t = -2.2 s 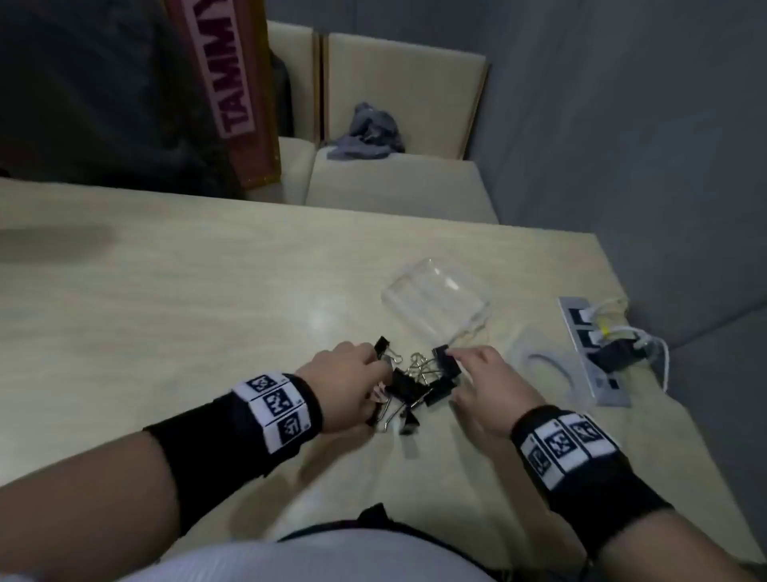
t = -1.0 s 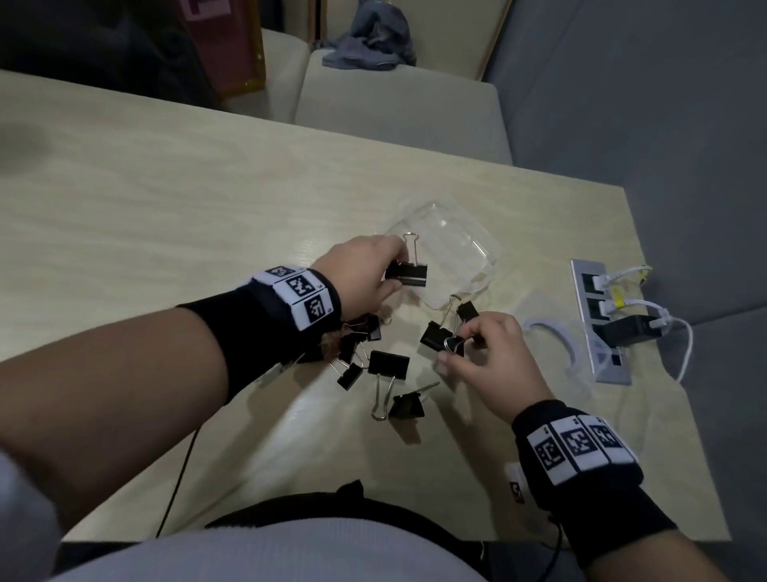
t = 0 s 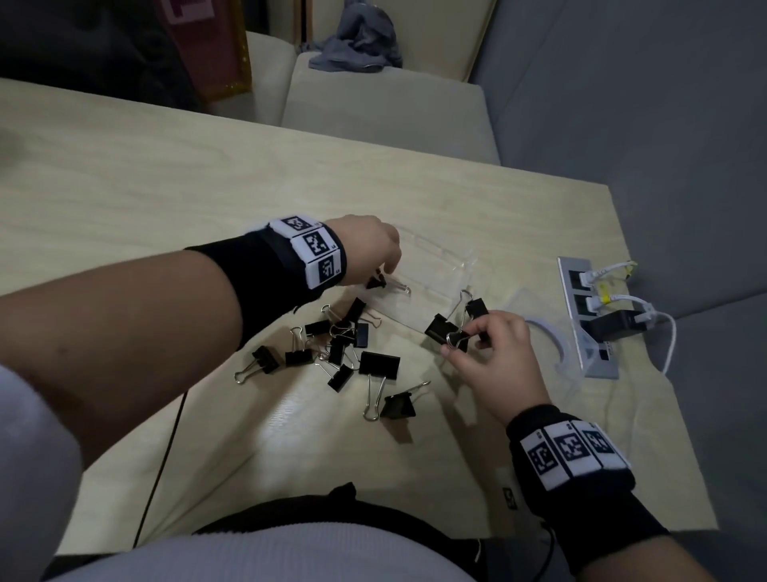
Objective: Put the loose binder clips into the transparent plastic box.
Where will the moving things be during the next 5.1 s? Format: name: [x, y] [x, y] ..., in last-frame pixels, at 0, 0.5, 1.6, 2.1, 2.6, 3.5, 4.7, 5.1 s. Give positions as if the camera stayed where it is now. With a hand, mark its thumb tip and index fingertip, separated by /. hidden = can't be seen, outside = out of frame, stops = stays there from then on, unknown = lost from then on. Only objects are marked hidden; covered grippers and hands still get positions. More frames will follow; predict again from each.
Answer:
large black binder clip: [441, 329] [420, 313] [421, 310] [424, 314] [436, 311] stops
large black binder clip: [477, 311] [453, 287] [437, 289] [407, 299] stops
large black binder clip: [379, 365] [379, 365] [379, 365] [379, 365] [379, 365] [385, 363] hidden [384, 268]
large black binder clip: [399, 406] [399, 406] [399, 406] [399, 406] [399, 406] [418, 385] [445, 346] [429, 355]
left hand: [363, 263]/[389, 269] [412, 301]/[420, 295] [386, 293]/[389, 285] [392, 299]/[393, 267] [388, 321]/[393, 300] [378, 368]/[387, 338] [381, 349]/[383, 342] [380, 266]/[392, 267]
right hand: [444, 347]/[463, 332] [419, 325]/[436, 306] [412, 312]/[422, 301] [430, 282]/[426, 292] [415, 340]/[420, 342] [426, 379]/[436, 371] [457, 330]/[459, 334] [446, 348]/[447, 345]

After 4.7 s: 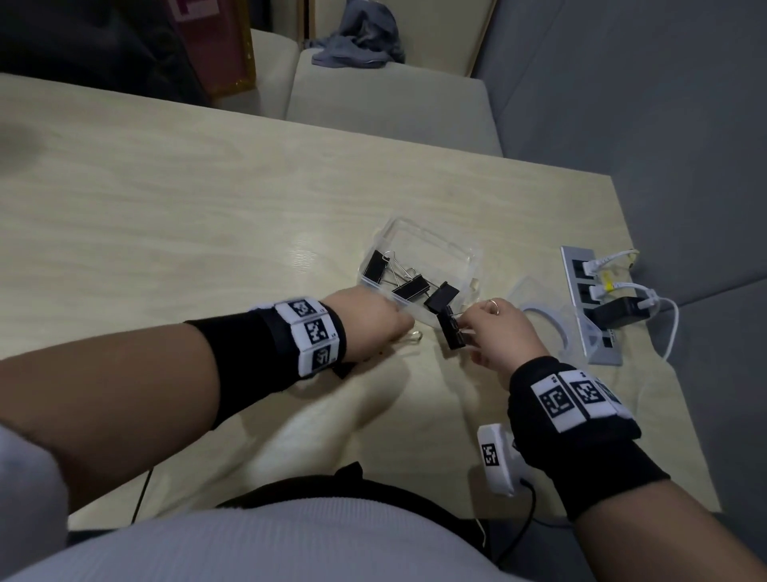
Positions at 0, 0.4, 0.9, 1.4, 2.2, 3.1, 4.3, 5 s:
large black binder clip: hidden [390, 254] [387, 264] hidden hidden hidden [377, 266] [377, 266]
large black binder clip: [451, 329] [434, 339] [427, 324] [428, 300] [415, 281] [409, 290] stops
small black binder clip: hidden [323, 316] [323, 316] hidden hidden hidden hidden [381, 255]
small black binder clip: [372, 319] [372, 319] [372, 319] [372, 319] [372, 319] [372, 319] [436, 240] [433, 253]
small black binder clip: [341, 338] [341, 338] [341, 338] [341, 338] [341, 338] [341, 338] [340, 332] [371, 270]
small black binder clip: hidden [356, 328] [356, 328] [356, 328] [356, 328] [356, 328] [356, 328] [372, 356]
left hand: [388, 334]/[390, 329] [386, 254]/[398, 255] [384, 253]/[402, 246] [431, 287]/[432, 272] [413, 285]/[416, 263] [405, 271]/[405, 251] [335, 337]/[335, 322] [369, 257]/[364, 258]
right hand: [462, 315]/[464, 319] [451, 333]/[452, 330] [458, 308]/[456, 309] [464, 277]/[453, 279] [457, 278]/[456, 307] [428, 304]/[427, 301] [421, 285]/[440, 249] [382, 373]/[379, 356]

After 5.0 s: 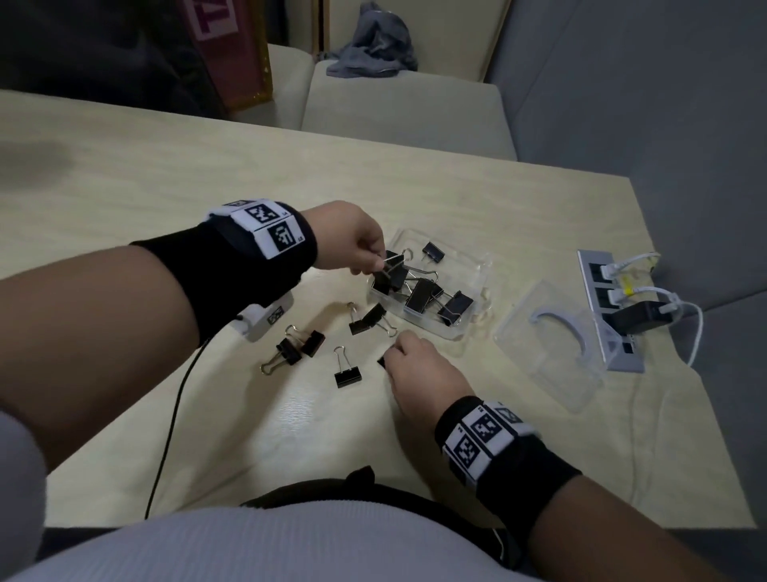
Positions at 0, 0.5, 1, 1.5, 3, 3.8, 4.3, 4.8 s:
small black binder clip: [348, 377] [348, 377] [348, 377] [347, 379] [448, 254] stops
small black binder clip: [289, 352] [289, 352] [289, 352] [289, 352] hidden [419, 226] hidden hidden
small black binder clip: [313, 343] [313, 343] [308, 346] [328, 328] [426, 244] stops
small black binder clip: [393, 260] [416, 244] [418, 246] [418, 246] hidden hidden hidden hidden
small black binder clip: [384, 275] [406, 231] [407, 231] [407, 231] [407, 231] hidden hidden hidden
small black binder clip: [385, 361] [407, 373] [429, 338] [466, 279] stops
small black binder clip: [375, 314] [375, 314] [375, 314] [375, 314] [385, 323] [478, 256] [464, 292] [464, 292]
small black binder clip: [358, 326] [358, 326] [358, 326] [358, 326] [358, 326] [358, 326] [370, 334] [397, 309]
left hand: [382, 262]/[377, 264] [408, 235]/[404, 221] [297, 368]/[308, 317] [335, 345]/[323, 322] [300, 350]/[304, 335] [428, 205]/[408, 203] [371, 349]/[373, 335] [368, 346]/[355, 327]
right hand: [395, 378]/[392, 361] [416, 375]/[411, 361] [456, 260]/[482, 237] [362, 397]/[341, 379] [398, 352]/[379, 325] [464, 251]/[477, 244] [440, 308]/[453, 288] [441, 314]/[444, 314]

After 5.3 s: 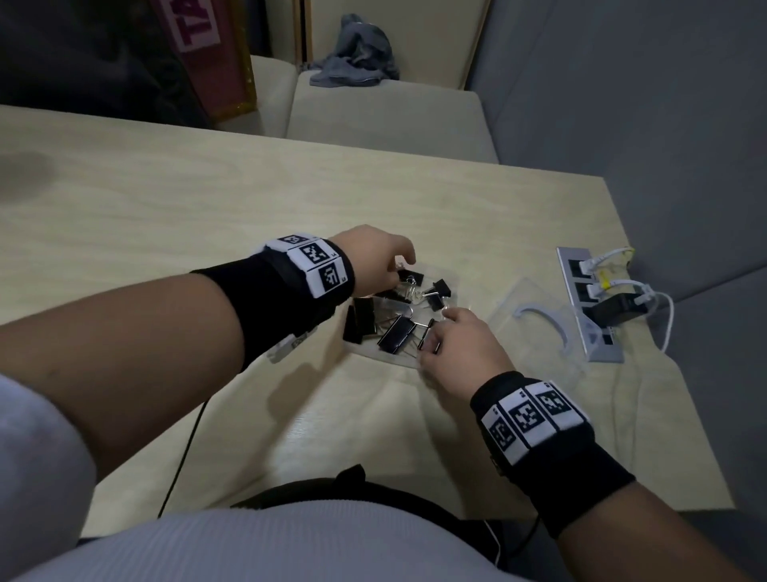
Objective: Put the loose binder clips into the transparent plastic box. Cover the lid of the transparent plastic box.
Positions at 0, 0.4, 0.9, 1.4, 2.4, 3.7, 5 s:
transparent plastic box: [399, 314] [394, 321] [397, 322] [402, 322] [393, 315] [381, 316] [384, 316]
transparent lid with handle: [537, 334] [537, 334] [537, 334] [524, 340] [499, 358] [380, 301] [385, 311]
left hand: [396, 270]/[411, 259] [378, 307]/[376, 281] [381, 307]/[390, 280] [380, 341]/[408, 294] [354, 358]/[373, 261] [358, 269]/[340, 258] [353, 287]/[334, 287]
right hand: [420, 350]/[425, 353] [405, 327]/[429, 299] [433, 316]/[443, 295] [475, 367]/[518, 331] [529, 357]/[558, 353] [460, 295]/[460, 283] [444, 316]/[441, 323]

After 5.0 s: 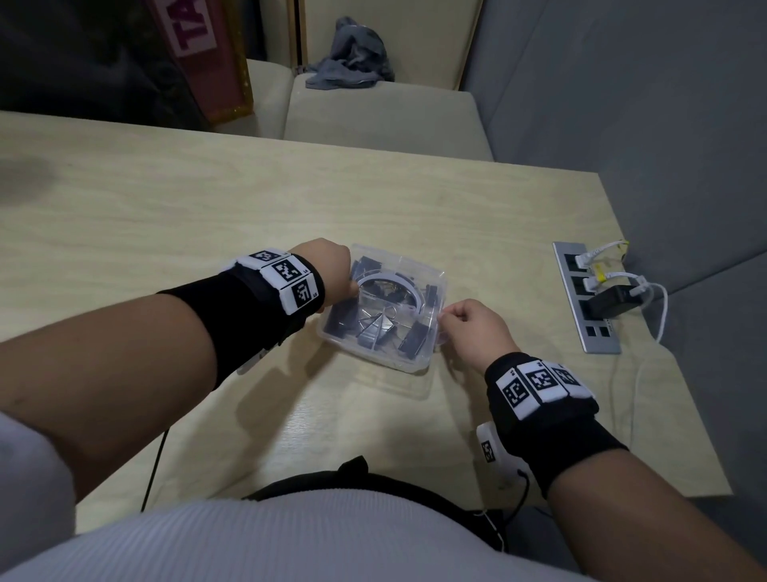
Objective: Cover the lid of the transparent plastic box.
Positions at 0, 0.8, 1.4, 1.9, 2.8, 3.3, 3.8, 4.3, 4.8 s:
left hand: [353, 283]/[335, 284] [354, 277]/[333, 269] [355, 285]/[325, 286] [357, 290]/[325, 299] [357, 294]/[332, 311] [355, 292]/[332, 312] [332, 283]/[326, 285] [341, 286]/[338, 302] [338, 290]/[332, 301]
right hand: [443, 310]/[440, 317] [445, 313]/[450, 311] [450, 317]/[446, 325] [460, 311]/[455, 315] [452, 305]/[452, 298] [447, 306]/[452, 293] [336, 323]/[348, 263] [336, 321]/[349, 263] [380, 337]/[416, 290]

